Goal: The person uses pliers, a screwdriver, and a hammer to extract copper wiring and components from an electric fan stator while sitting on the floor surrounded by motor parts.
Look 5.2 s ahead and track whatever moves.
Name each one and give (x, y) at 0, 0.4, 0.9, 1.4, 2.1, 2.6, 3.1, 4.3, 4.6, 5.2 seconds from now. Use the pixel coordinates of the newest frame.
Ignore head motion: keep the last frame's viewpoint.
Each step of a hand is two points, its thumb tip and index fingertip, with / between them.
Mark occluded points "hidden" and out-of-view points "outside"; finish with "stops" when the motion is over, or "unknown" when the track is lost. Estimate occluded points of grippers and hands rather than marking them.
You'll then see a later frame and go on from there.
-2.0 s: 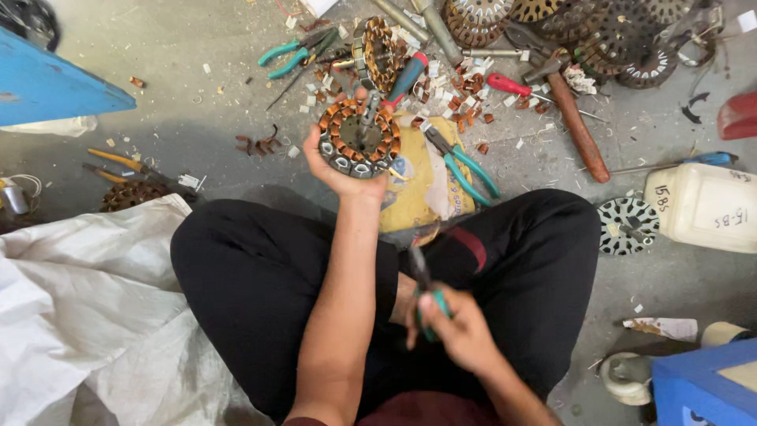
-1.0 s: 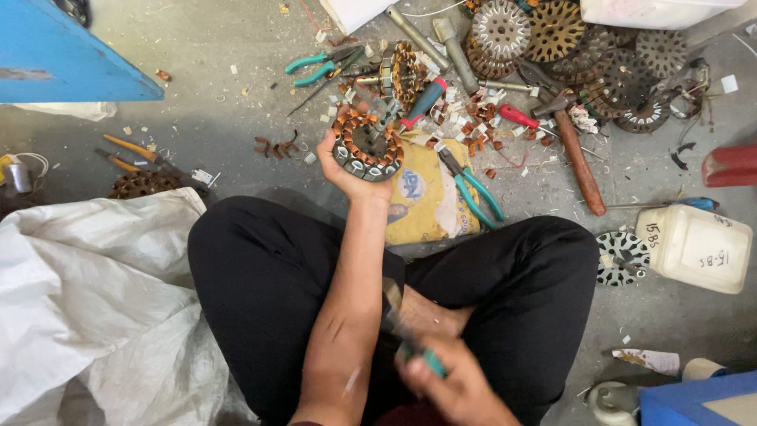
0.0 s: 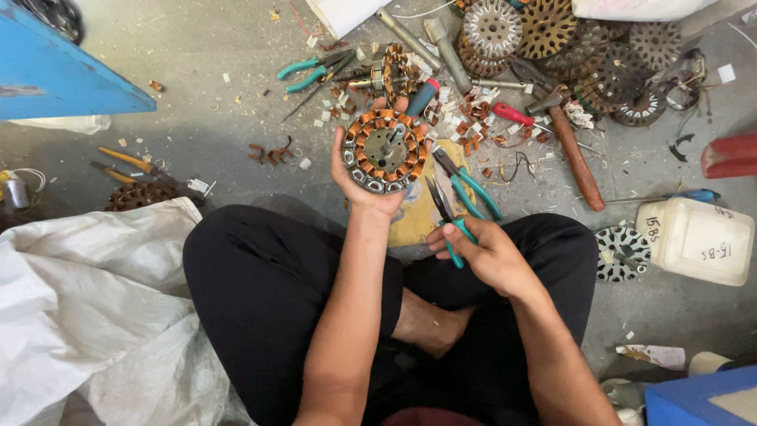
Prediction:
copper-wound fan stator with shaft: (384, 150) (388, 153) (409, 161) (418, 151) (419, 154) (419, 140) (448, 146) (408, 163) (393, 148) (392, 150)
teal-handled long-nose pliers: (451, 221) (450, 224) (449, 232) (442, 227) (451, 220) (529, 54) outside (466, 164) (436, 228) (429, 231)
small copper wire coil: hidden hidden hidden hidden (434, 178) outside hidden hidden hidden hidden
left hand: (338, 130)/(383, 101) (342, 128)/(389, 100) (378, 122)/(433, 116) (359, 124)/(437, 113) (385, 137)/(428, 112) (364, 129)/(408, 115) (413, 115)/(428, 117) (354, 134)/(426, 129) (348, 130)/(392, 110) (353, 131)/(388, 98)
right hand: (446, 227)/(433, 239) (447, 230)/(434, 241) (444, 238)/(437, 253) (443, 225)/(435, 244) (448, 227)/(444, 242) (530, 60)/(516, 88) outside (464, 178)/(442, 179) (438, 232)/(428, 255) (436, 234)/(426, 259)

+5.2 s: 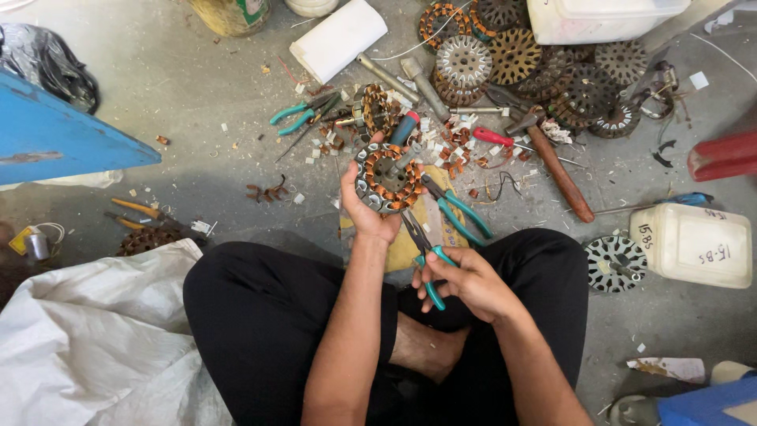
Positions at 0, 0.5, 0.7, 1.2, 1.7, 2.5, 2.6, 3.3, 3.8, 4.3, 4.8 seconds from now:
copper-wound fan stator with shaft: (387, 179) (404, 180) (400, 182) (396, 170) (411, 164) (414, 188) (413, 188) (438, 190) (402, 209) (379, 188) (383, 190)
teal-handled long-nose pliers: (426, 251) (424, 243) (426, 237) (439, 230) (544, 135) outside outside (490, 180) (456, 202) (418, 264) (421, 265)
small copper wire coil: hidden hidden hidden (425, 193) (527, 93) hidden hidden hidden hidden hidden hidden
left hand: (350, 163)/(381, 134) (368, 170)/(400, 136) (359, 169)/(394, 138) (357, 167)/(384, 125) (374, 156)/(402, 124) (379, 180)/(397, 163) (374, 178)/(405, 166) (390, 156)/(464, 167) (365, 186)/(417, 161) (337, 170)/(389, 149) (340, 168)/(390, 149)
right hand: (432, 254)/(426, 278) (425, 244)/(422, 265) (426, 242)/(423, 262) (432, 237)/(430, 250) (527, 139)/(522, 158) outside outside (476, 191)/(479, 204) (454, 214)/(438, 208) (424, 267)/(417, 292) (429, 267)/(423, 294)

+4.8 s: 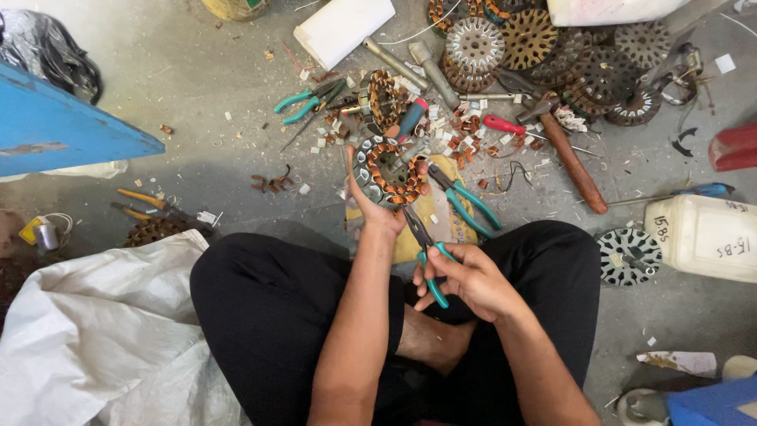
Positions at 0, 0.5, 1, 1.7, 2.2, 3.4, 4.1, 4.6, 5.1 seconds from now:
copper-wound fan stator with shaft: (389, 172) (399, 174) (402, 181) (387, 169) (404, 162) (426, 194) (394, 176) (411, 183) (408, 192)
teal-handled long-nose pliers: (428, 247) (427, 247) (436, 244) (674, 97) outside (480, 192) (430, 255) (432, 255) (501, 268)
small copper wire coil: hidden hidden (413, 208) (703, 36) outside hidden hidden hidden hidden
small copper wire coil: hidden hidden hidden hidden hidden hidden hidden (419, 214) (493, 227)
left hand: (345, 149)/(397, 128) (355, 148)/(409, 135) (356, 166)/(405, 138) (345, 162)/(390, 119) (361, 153)/(406, 120) (370, 170)/(420, 141) (354, 160)/(380, 115) (384, 177)/(406, 120) (375, 188)/(398, 124)
right hand: (436, 249)/(430, 276) (431, 249)/(426, 271) (430, 255)/(446, 260) (677, 113)/(644, 144) outside (480, 191)/(458, 188) (438, 258)/(434, 285) (435, 257)/(431, 279) (488, 265)/(494, 266)

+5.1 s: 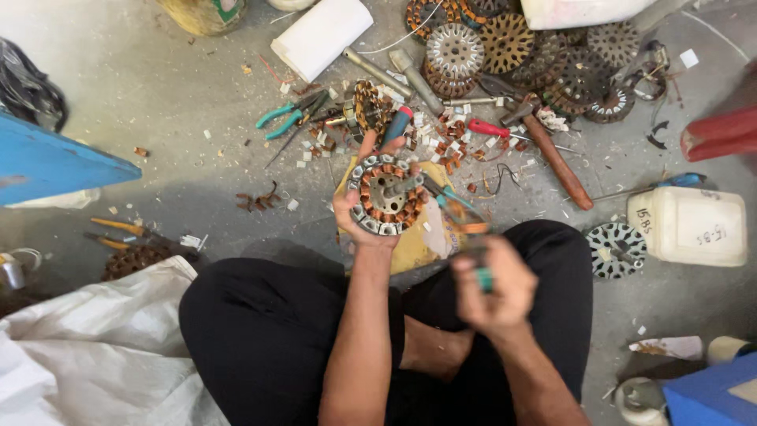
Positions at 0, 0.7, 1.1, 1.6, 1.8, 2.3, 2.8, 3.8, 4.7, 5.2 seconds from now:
copper-wound fan stator with shaft: (386, 194) (401, 172) (391, 168) (380, 173) (380, 175) (391, 183) (392, 181) (395, 172) (390, 182) (392, 183)
teal-handled long-nose pliers: (478, 260) outside outside (429, 245) (423, 249) (421, 257) (428, 246) outside (425, 253) (444, 244)
small copper wire coil: (468, 222) outside hidden hidden hidden hidden hidden hidden hidden hidden
left hand: (353, 191)/(372, 128) (367, 154)/(396, 155) (341, 155)/(392, 137) (338, 158)/(376, 130) (341, 161)/(379, 130) (363, 169)/(390, 131) (347, 175)/(387, 136) (355, 163)/(384, 138) (353, 164)/(398, 137) (351, 163)/(397, 137)
right hand: (466, 258)/(471, 259) outside outside (437, 245)/(433, 270) (430, 248)/(428, 274) (427, 254)/(424, 279) (429, 250)/(427, 263) outside (434, 251)/(425, 279) (453, 245)/(454, 271)

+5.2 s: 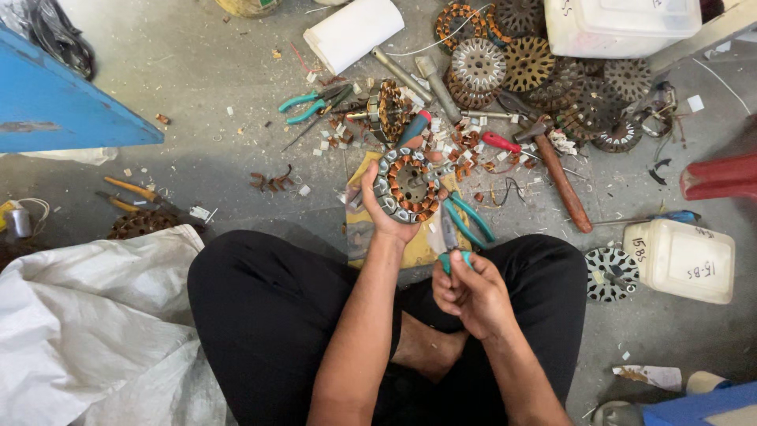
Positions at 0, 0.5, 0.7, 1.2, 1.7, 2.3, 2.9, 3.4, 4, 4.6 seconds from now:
copper-wound fan stator with shaft: (407, 185) (400, 177) (401, 179) (407, 165) (395, 173) (392, 188) (400, 188) (402, 191) (400, 180) (395, 164)
teal-handled long-nose pliers: (452, 251) (537, 191) (486, 64) outside (440, 251) (434, 272) (434, 271) (461, 246) (460, 68) (458, 46)
small copper wire coil: (442, 206) (526, 113) hidden hidden hidden hidden hidden hidden hidden hidden
small copper wire coil: hidden hidden hidden hidden hidden hidden hidden (445, 205) (444, 24) hidden
left hand: (369, 160)/(418, 140) (354, 159)/(403, 140) (360, 162)/(401, 146) (365, 156)/(396, 133) (351, 158)/(397, 132) (351, 168)/(397, 141) (361, 169)/(407, 138) (363, 175)/(411, 145) (359, 167)/(399, 141) (353, 157)/(391, 128)
right hand: (461, 253)/(459, 280) (550, 192)/(536, 228) (495, 60)/(496, 99) outside (453, 248)/(437, 271) (440, 268)/(428, 297) (442, 267)/(431, 298) (478, 254)/(462, 272) (467, 55)/(470, 88) (472, 30)/(454, 64)

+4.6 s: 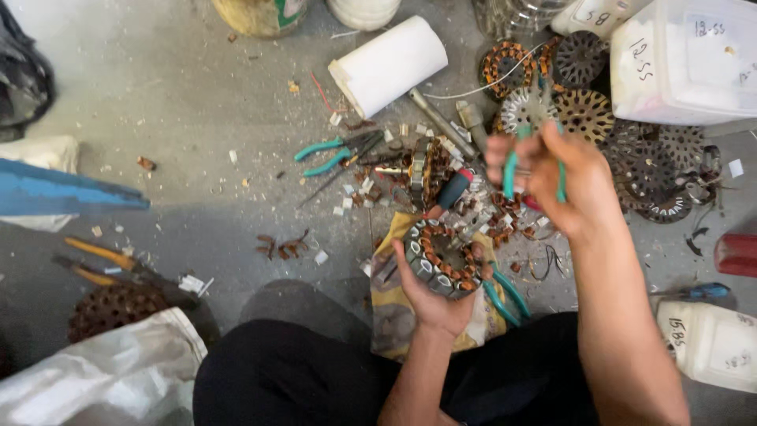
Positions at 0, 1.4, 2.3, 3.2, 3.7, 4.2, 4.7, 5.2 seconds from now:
copper-wound fan stator with shaft: (442, 258) (445, 283) (435, 281) (439, 311) (434, 311) (437, 302) (441, 300) (444, 306)
teal-handled long-nose pliers: (535, 140) (617, 380) (491, 36) (510, 282) stops
left hand: (394, 245)/(438, 212) (398, 262)/(462, 244) (401, 257)/(428, 251) (437, 314)/(421, 309) (428, 324)/(426, 292) (425, 302)/(425, 293) (423, 291)/(423, 289) (429, 295)/(430, 279)
right hand: (555, 126)/(525, 157) outside (502, 10)/(495, 37) (486, 299)/(493, 288) (440, 307)/(444, 294) (448, 304)/(451, 298) (449, 309)/(454, 298) (462, 302)/(469, 287)

